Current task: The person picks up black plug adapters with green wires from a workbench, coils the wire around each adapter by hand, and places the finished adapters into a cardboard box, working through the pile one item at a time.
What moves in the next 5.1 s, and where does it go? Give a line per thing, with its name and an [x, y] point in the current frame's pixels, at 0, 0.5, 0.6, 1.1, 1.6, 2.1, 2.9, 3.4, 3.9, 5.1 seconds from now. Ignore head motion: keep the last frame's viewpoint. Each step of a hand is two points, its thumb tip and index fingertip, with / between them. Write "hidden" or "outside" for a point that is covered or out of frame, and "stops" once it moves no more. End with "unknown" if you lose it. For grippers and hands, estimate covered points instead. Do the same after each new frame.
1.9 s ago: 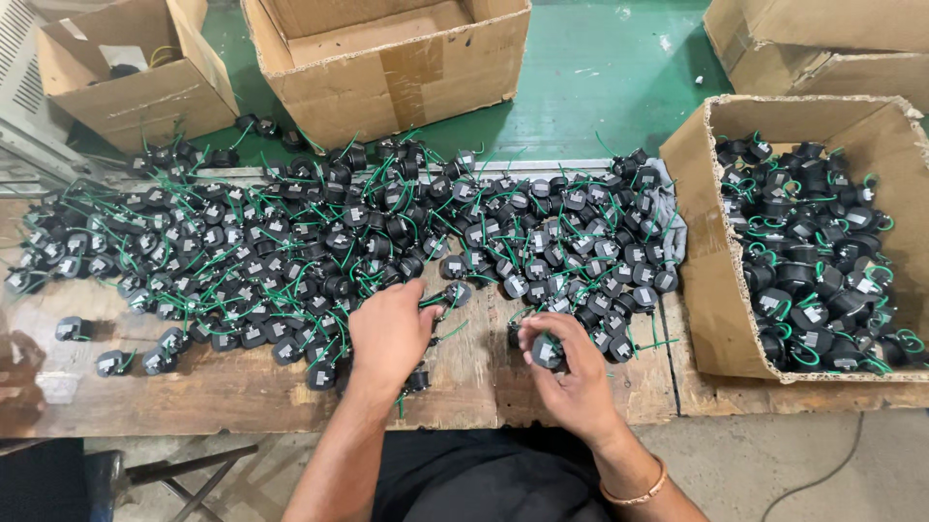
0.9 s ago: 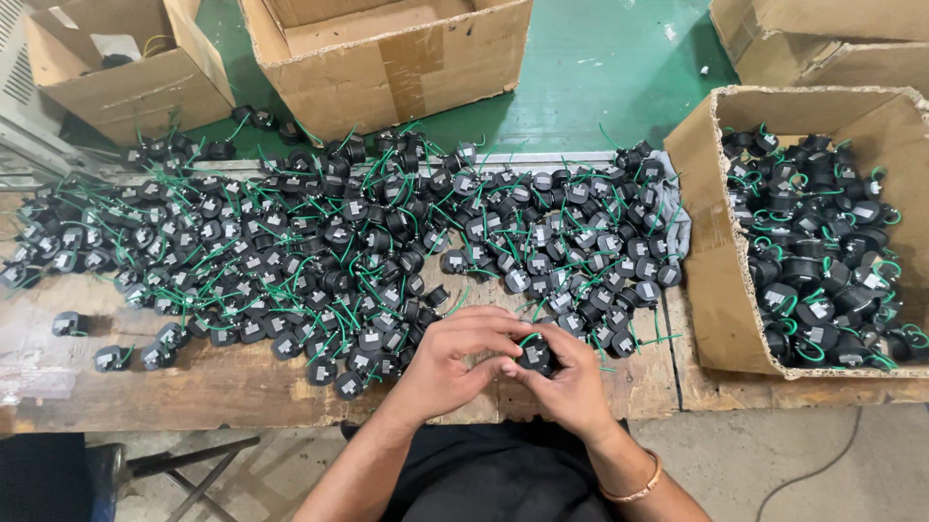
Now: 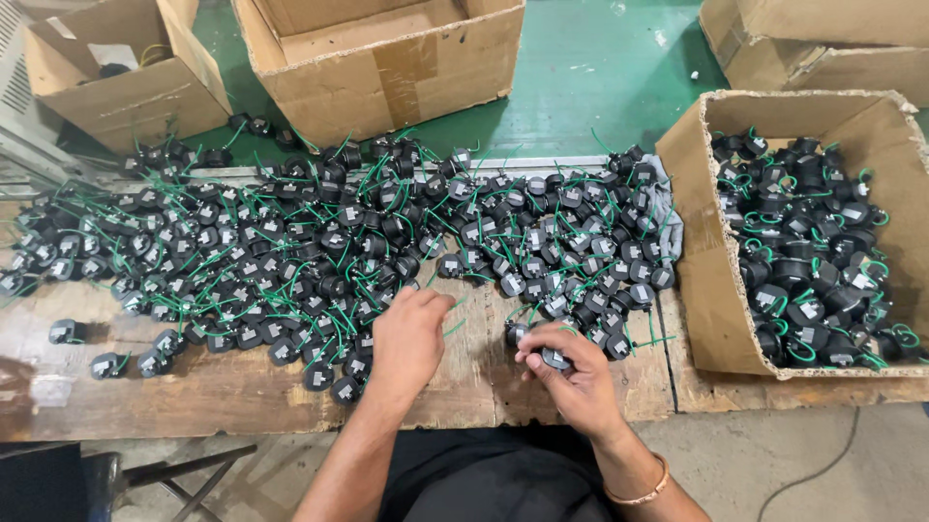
black adapter with green wire: hidden [512, 369] [511, 370] [508, 385] [559, 370] [534, 369] [558, 382] [601, 342] [579, 361] hidden
black adapter with green wire: [449, 265] [449, 265] [449, 265] [449, 265] [479, 310] [510, 356] [532, 362] [584, 317] [560, 334] hidden
black adapter with green wire: hidden hidden hidden hidden hidden hidden [443, 288] [481, 316] [526, 348] hidden
left hand: [441, 315]/[452, 302] [500, 347]/[512, 338] [498, 358]/[515, 346] [513, 369]/[490, 357] [450, 267]/[460, 270] [505, 320]/[515, 308] [472, 282]/[457, 283] [480, 279]/[483, 270] [507, 353]/[514, 335] [402, 396]/[331, 339]
right hand: [529, 359]/[522, 345] [489, 390]/[488, 345] [495, 390]/[493, 350] [491, 397]/[497, 368] [515, 376]/[546, 359] [491, 380]/[491, 345] [513, 378]/[521, 349] [582, 336]/[579, 303] [533, 362]/[546, 323] [811, 294]/[860, 277]

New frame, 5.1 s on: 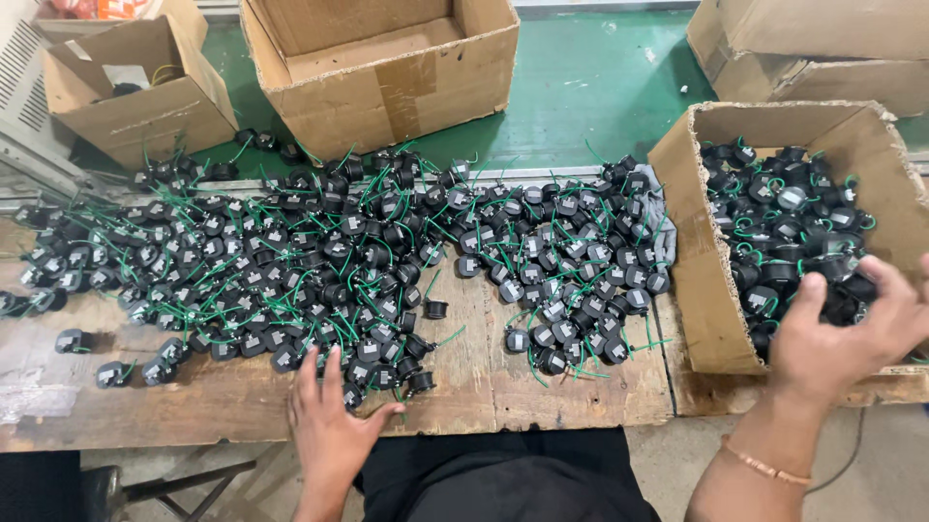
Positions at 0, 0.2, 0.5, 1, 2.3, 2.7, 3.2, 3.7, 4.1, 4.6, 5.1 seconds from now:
cluster of black adapters: [372, 362] [390, 351] [446, 320] [447, 322] hidden hidden hidden hidden hidden hidden hidden
black adapter with green wire: hidden hidden hidden hidden [502, 344] [519, 357] [522, 346] hidden hidden hidden hidden
black adapter with green wire: hidden hidden hidden hidden hidden hidden [429, 349] [502, 367] [505, 372] [534, 351] hidden
left hand: [403, 405]/[332, 349] [427, 387]/[355, 332] [479, 368]/[421, 306] [464, 372]/[414, 309] [489, 356]/[480, 341] [435, 346]/[427, 323] [416, 334]/[416, 318] [487, 379]/[485, 364] [469, 368]/[453, 359] [436, 346]/[433, 334] [485, 363]/[488, 350]
right hand: [805, 298]/[852, 280] [630, 344]/[651, 335] [549, 364]/[555, 351] [545, 374]/[546, 362] [484, 359]/[493, 327] [488, 361]/[504, 340] [490, 363]/[496, 314] [487, 383]/[488, 356] [480, 387]/[487, 362] [507, 365]/[506, 335] [490, 395]/[485, 351]

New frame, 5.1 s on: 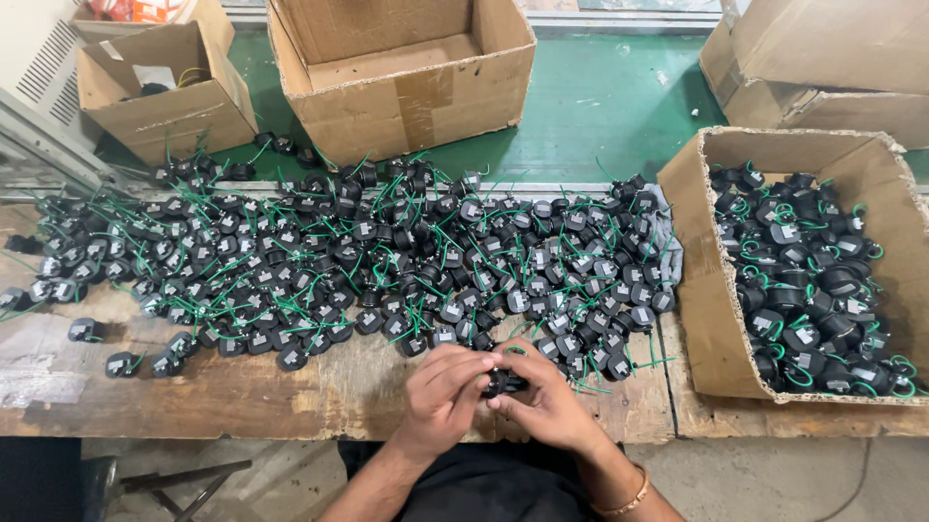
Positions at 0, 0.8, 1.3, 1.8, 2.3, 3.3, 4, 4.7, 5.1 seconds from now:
black adapter with green wire: [502, 383] [558, 356] [558, 381] [558, 380] [520, 396] [683, 366] hidden hidden hidden
black adapter with green wire: hidden hidden hidden hidden [495, 380] [650, 339] hidden hidden hidden
black adapter with green wire: hidden hidden hidden hidden hidden hidden hidden [397, 364] [489, 404]
left hand: [487, 372]/[490, 359] [447, 342]/[454, 321] [439, 380]/[450, 340] [427, 383]/[419, 365] [487, 369]/[486, 358] [454, 378]/[446, 371] [426, 363]/[430, 354] [382, 354]/[389, 351] [476, 382]/[478, 377]
right hand: [490, 406]/[488, 361] [537, 377]/[539, 352] [524, 393]/[537, 379] [520, 389]/[535, 377] [489, 405]/[486, 353] [630, 350]/[655, 323] [771, 334]/[797, 324] [759, 343]/[833, 322] [507, 429]/[512, 361]

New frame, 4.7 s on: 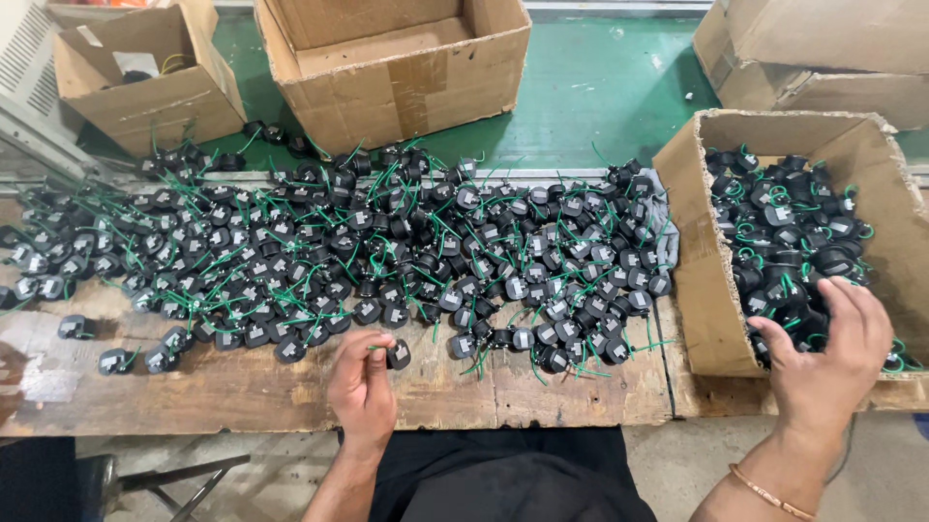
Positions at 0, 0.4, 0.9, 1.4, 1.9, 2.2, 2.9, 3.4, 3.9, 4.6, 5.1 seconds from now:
black adapter with green wire: [396, 354] [489, 391] [507, 389] [512, 381] [526, 348] hidden hidden hidden hidden hidden hidden
black adapter with green wire: hidden hidden hidden hidden hidden [490, 354] [527, 348] [517, 338] hidden hidden hidden
black adapter with green wire: hidden hidden hidden hidden hidden hidden hidden [477, 333] [501, 362] [547, 373] [549, 369]
left hand: [381, 345]/[387, 341] [476, 369]/[478, 364] [483, 396]/[487, 381] [423, 343]/[415, 346] [446, 334]/[453, 322] [470, 327]/[477, 319] [451, 304]/[438, 280] [466, 333]/[462, 327] [487, 375]/[487, 359] [463, 333]/[454, 297] [449, 331]/[441, 317]
right hand: [753, 325]/[825, 302] [507, 415]/[511, 348] [501, 414]/[498, 383] [493, 394]/[496, 368] [500, 364]/[505, 311] [482, 374]/[482, 334] [506, 362]/[525, 334] [496, 374]/[504, 309] [488, 386]/[489, 351] [504, 380]/[534, 369] [505, 374]/[513, 345]

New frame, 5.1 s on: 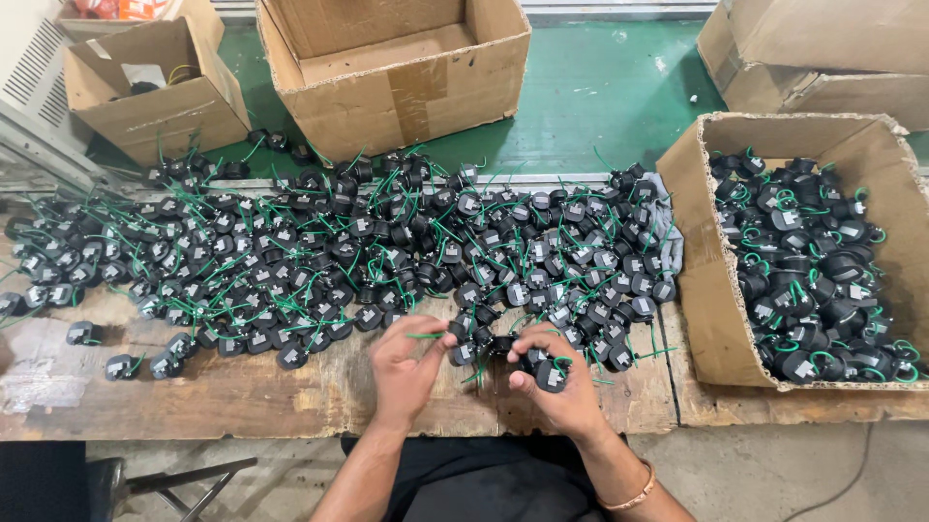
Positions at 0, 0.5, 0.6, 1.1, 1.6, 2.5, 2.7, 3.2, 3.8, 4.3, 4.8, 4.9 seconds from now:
black adapter with green wire: [552, 376] [534, 391] [536, 388] [594, 399] hidden hidden hidden hidden hidden hidden hidden hidden
black adapter with green wire: hidden [506, 378] [510, 372] [568, 380] hidden hidden hidden hidden hidden hidden hidden hidden
black adapter with green wire: hidden hidden hidden hidden [458, 364] [492, 389] [500, 396] [500, 386] [547, 366] hidden hidden hidden
black adapter with green wire: hidden hidden hidden hidden [465, 323] [465, 323] [465, 323] [465, 323] [460, 328] [500, 358] [511, 381] [511, 374]
left hand: [452, 337]/[443, 324] [484, 368]/[492, 357] [491, 377]/[495, 367] [476, 367]/[462, 356] [476, 370]/[460, 350] [503, 373]/[497, 366] [498, 372]/[494, 362] [494, 376]/[478, 370] [455, 344]/[462, 316] [501, 378]/[487, 367] [465, 384]/[497, 367] [490, 391]/[492, 371]
right hand: [508, 380]/[516, 352] [493, 400]/[502, 361] [503, 393]/[510, 356] [560, 396]/[559, 361] [880, 323]/[907, 317] [497, 403]/[498, 355] [491, 412]/[490, 382] [488, 398]/[494, 367] [524, 368]/[532, 345] [499, 392]/[489, 342] [507, 401]/[503, 364] [509, 394]/[505, 358]

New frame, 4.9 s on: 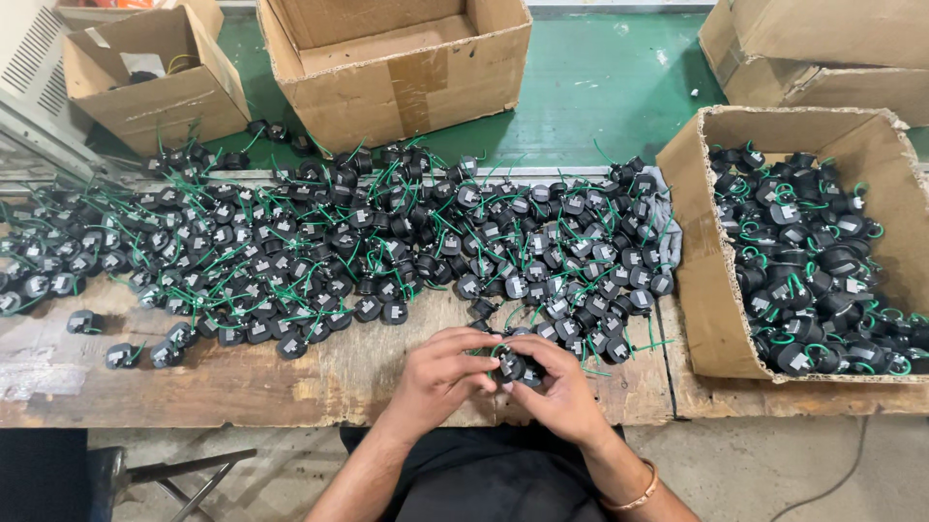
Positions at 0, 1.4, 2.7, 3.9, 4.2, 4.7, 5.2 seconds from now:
black adapter with green wire: [509, 365] [562, 352] hidden hidden hidden hidden hidden
black adapter with green wire: hidden hidden [558, 375] [545, 381] [533, 395] [558, 378] [553, 381]
black adapter with green wire: hidden hidden hidden [520, 367] [507, 382] [530, 360] [524, 367]
left hand: [488, 382]/[490, 362] [463, 295]/[474, 276] [425, 317]/[408, 305] [507, 378]/[507, 362] [511, 370]/[496, 365] [435, 321]/[442, 311] [411, 306]/[411, 293]
right hand: [507, 386]/[504, 350] [533, 364]/[537, 333] [514, 380]/[540, 367] [503, 390]/[512, 353] [496, 398]/[503, 361] [513, 381]/[520, 348] [508, 389]/[513, 357]

